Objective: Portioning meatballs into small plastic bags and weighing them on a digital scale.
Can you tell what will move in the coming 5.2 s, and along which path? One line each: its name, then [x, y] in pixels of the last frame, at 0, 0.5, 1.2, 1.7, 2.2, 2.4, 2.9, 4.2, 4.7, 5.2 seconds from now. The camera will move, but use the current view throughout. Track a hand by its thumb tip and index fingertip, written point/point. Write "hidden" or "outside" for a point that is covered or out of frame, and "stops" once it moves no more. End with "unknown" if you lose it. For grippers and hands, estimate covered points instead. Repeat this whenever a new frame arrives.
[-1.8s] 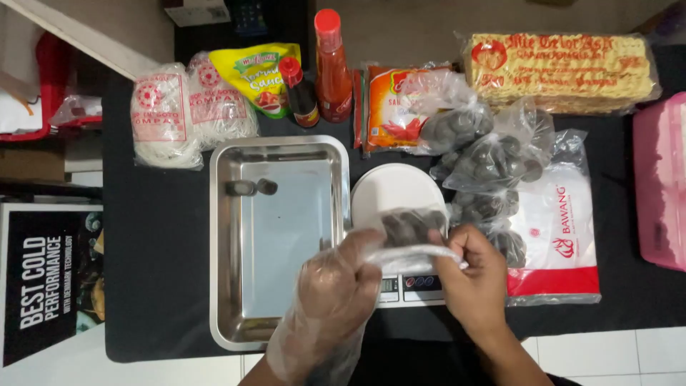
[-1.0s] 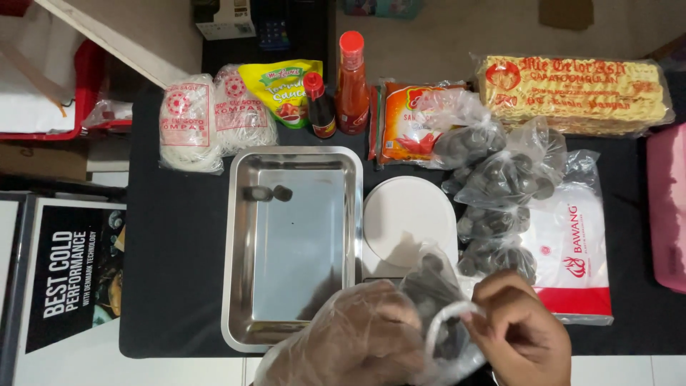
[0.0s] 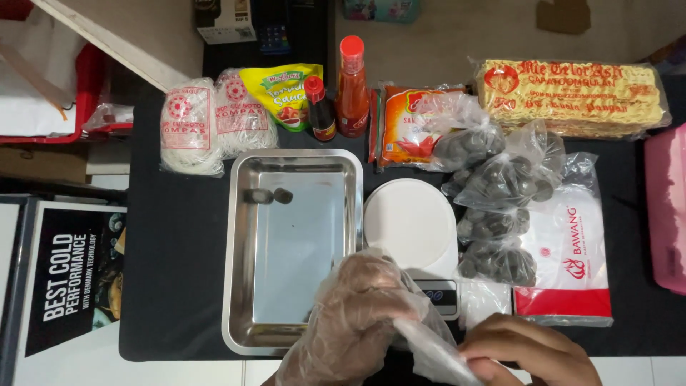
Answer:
clear plastic bag of meatballs: [427, 332] [445, 367] [451, 302] [442, 231] [439, 242] [440, 241] [434, 263] [450, 343] [436, 299] [458, 280]
left hand: [400, 307]/[418, 307] outside/[435, 379] [410, 308]/[436, 289] [400, 249]/[414, 246] [415, 280]/[425, 253] [414, 275]/[421, 243] [432, 269]/[430, 239] [436, 365]/[437, 348] [428, 352]/[408, 317] [407, 244]/[425, 261]
right hand: [469, 369]/[452, 353] [489, 357]/[490, 349] [502, 304]/[520, 323] [476, 237]/[501, 272] [467, 251]/[496, 252] [457, 257]/[481, 232] [457, 275]/[465, 244] outside/[497, 360] outside/[523, 385] [568, 350]/[537, 330]

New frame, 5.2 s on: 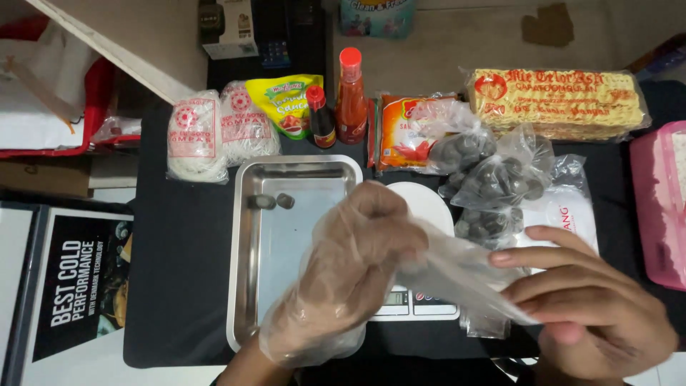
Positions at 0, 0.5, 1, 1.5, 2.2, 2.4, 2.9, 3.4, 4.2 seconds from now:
clear plastic bag of meatballs: [450, 268] [424, 226] [433, 244] [413, 254] [410, 266] [410, 270] [426, 260] [408, 216] [409, 218]
left hand: [402, 236]/[419, 249] [448, 279]/[392, 201] [402, 237]/[413, 235] [392, 255]/[410, 250] [396, 324]/[395, 303] [423, 347]/[419, 330] [423, 235]/[428, 227] [405, 324]/[418, 260] [389, 309]/[390, 312]
right hand: [554, 329]/[527, 315] [482, 237]/[472, 246] [565, 240]/[501, 211] [454, 307]/[445, 279] [476, 320]/[486, 340] [484, 308]/[480, 310] [469, 377]/[466, 367] [461, 310]/[464, 327] [460, 306]/[478, 333]

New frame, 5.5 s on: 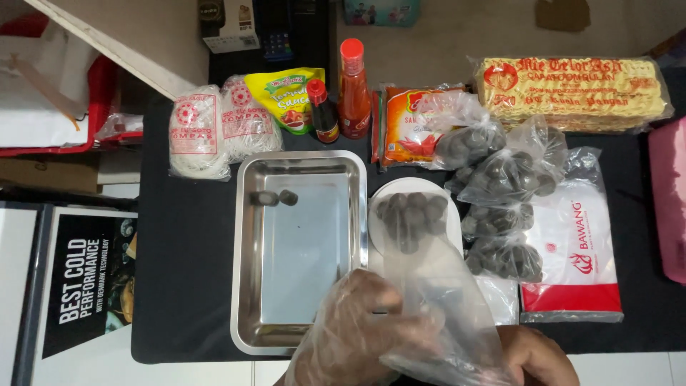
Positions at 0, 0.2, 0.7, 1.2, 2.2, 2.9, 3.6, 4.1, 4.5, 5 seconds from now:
clear plastic bag of meatballs: [416, 231] [418, 252] [428, 261] [425, 272] [419, 286] [417, 270] [424, 296] [422, 269] [397, 273] [406, 264]
left hand: [430, 332]/[432, 316] [427, 326]/[423, 309] [416, 306]/[374, 220] [419, 294]/[400, 223] [399, 309]/[405, 299] [412, 294]/[425, 297] [392, 303]/[408, 263] [409, 288]/[413, 283] [387, 300]/[385, 259] [404, 295]/[371, 249]
right hand: outside/[519, 382] [504, 384]/[536, 327] [444, 237]/[429, 230] [448, 244]/[424, 223] [444, 264]/[431, 241] [428, 237]/[387, 246] [440, 261]/[426, 244] [452, 221]/[406, 228] [436, 249]/[414, 243] [440, 229]/[409, 225]

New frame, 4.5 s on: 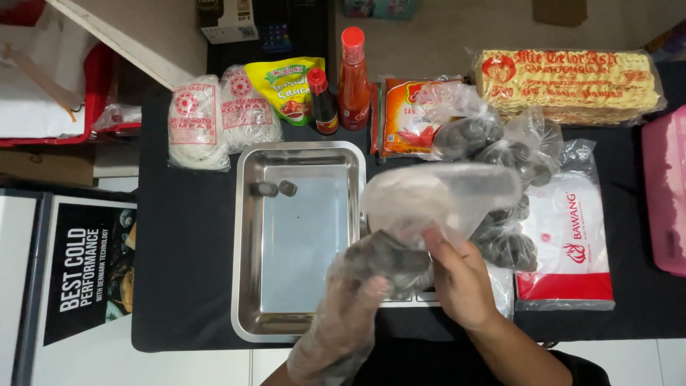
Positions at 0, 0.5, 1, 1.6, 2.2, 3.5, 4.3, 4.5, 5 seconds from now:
clear plastic bag of meatballs: [394, 257] [403, 249] [403, 249] [387, 281] [376, 286] [382, 304] [377, 295] [380, 297] [401, 296]
left hand: [384, 282]/[382, 244] [401, 277]/[369, 234] [413, 275]/[392, 246] [395, 309]/[399, 250] [371, 319]/[388, 262] [348, 303]/[385, 272] [353, 280]/[385, 264] [355, 276]/[388, 257] [373, 304]/[399, 249]
right hand: [433, 235]/[411, 230] [437, 214]/[406, 211] [435, 235]/[396, 222] [439, 289]/[417, 276] [430, 304]/[427, 298] [422, 288]/[415, 297] [444, 292]/[413, 302] [419, 287]/[415, 260] [428, 276]/[414, 262]

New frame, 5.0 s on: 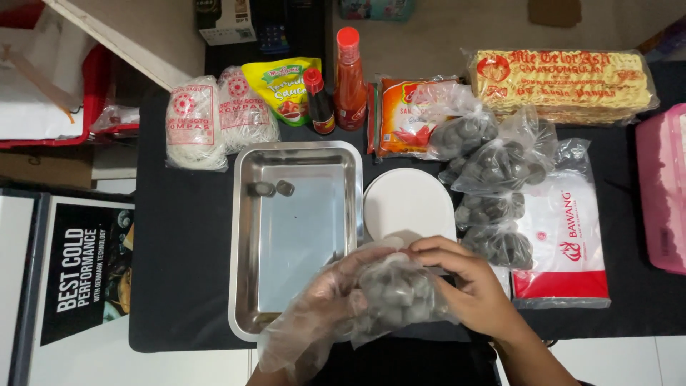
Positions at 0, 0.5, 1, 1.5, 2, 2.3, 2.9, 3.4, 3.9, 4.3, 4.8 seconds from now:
clear plastic bag of meatballs: [397, 294] [451, 265] [517, 219] [535, 224] [531, 219] [534, 219] [528, 217] [522, 222] [523, 220] stops
left hand: [368, 301]/[395, 247] [420, 267]/[436, 232] [498, 244]/[510, 178] [509, 238]/[534, 195] [506, 246]/[533, 183] [504, 243]/[528, 188] [494, 244]/[519, 185] [504, 252]/[523, 182] [512, 248]/[517, 178] [511, 243]/[516, 181] [520, 236]/[525, 184]
right hand: [424, 274]/[410, 261] [461, 293]/[466, 236] [512, 241]/[541, 202] [540, 245]/[555, 214] [542, 244]/[558, 202] [544, 244]/[582, 198] [532, 237]/[579, 189] [533, 231]/[535, 200] [539, 229]/[537, 191] [533, 222]/[532, 194] [566, 213]/[537, 192]

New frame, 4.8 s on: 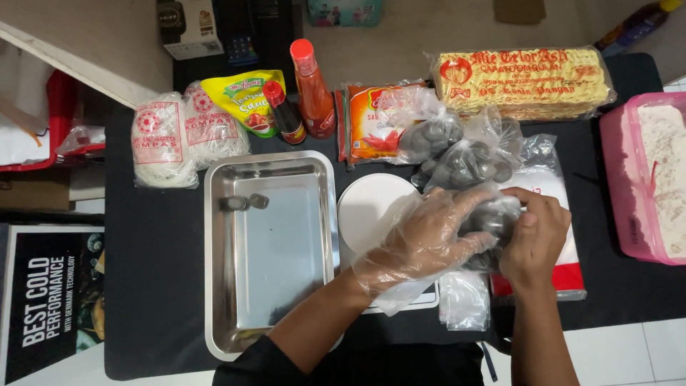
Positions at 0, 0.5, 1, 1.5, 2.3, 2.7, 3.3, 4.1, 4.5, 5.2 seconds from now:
clear plastic bag of meatballs: [493, 219] [500, 222] [499, 225] [502, 227] [501, 222] [503, 220] [508, 224] [492, 219] [501, 232] [499, 230]
left hand: [489, 241]/[491, 189] [489, 237]/[499, 196] [486, 235]/[501, 199] [498, 257]/[511, 207] [418, 257]/[476, 212] [400, 279]/[463, 230] [498, 254]/[534, 193] [475, 235]/[496, 189] [503, 253]/[503, 195] [493, 249]/[514, 216]
right hand: [532, 215]/[506, 194] [544, 221]/[529, 195] [455, 331]/[463, 307] [448, 337]/[453, 303] [451, 326]/[456, 297] [452, 326]/[456, 298] [455, 321]/[458, 298] [454, 306]/[459, 275] [449, 305]/[463, 280] [447, 308]/[465, 290]

